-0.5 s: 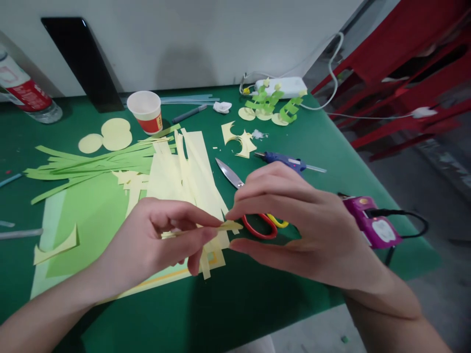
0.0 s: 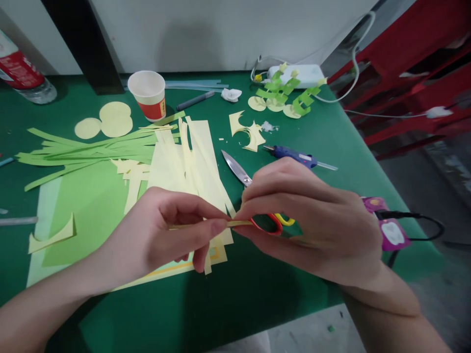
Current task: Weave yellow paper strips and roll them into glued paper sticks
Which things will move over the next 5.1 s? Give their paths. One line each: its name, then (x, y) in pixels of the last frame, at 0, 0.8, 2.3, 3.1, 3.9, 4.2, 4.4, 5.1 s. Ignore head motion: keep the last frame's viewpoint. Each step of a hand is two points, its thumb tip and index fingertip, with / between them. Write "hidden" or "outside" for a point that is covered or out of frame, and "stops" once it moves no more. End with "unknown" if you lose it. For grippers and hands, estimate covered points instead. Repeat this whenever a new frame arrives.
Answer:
folded yellow paper strip: (225, 224) (228, 231) (230, 231) (229, 226) (227, 220) (224, 216) stops
left hand: (226, 234)/(240, 239) (229, 237)/(237, 256) (228, 233)/(232, 266) (228, 228)/(244, 254) (221, 228)/(226, 239) (213, 228)/(227, 231) (213, 225)/(227, 225) (214, 215)/(247, 222)
right hand: (238, 221)/(239, 224) (236, 220)/(245, 229) (243, 228)/(237, 234) (274, 224)/(265, 239) (239, 220)/(236, 216) (274, 158)/(274, 137) (284, 124)/(271, 119) (245, 225)/(247, 207)

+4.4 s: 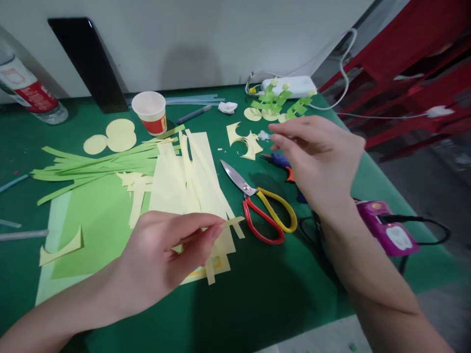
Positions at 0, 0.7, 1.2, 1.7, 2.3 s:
left hand: (212, 235)/(226, 234) (213, 225)/(243, 232) (215, 229)/(244, 235) (212, 231)/(228, 232) (211, 223)/(225, 231)
right hand: (275, 138)/(263, 134) (241, 234)/(241, 218) (242, 224)/(238, 231) (252, 208)/(254, 219) (300, 107)/(307, 123)

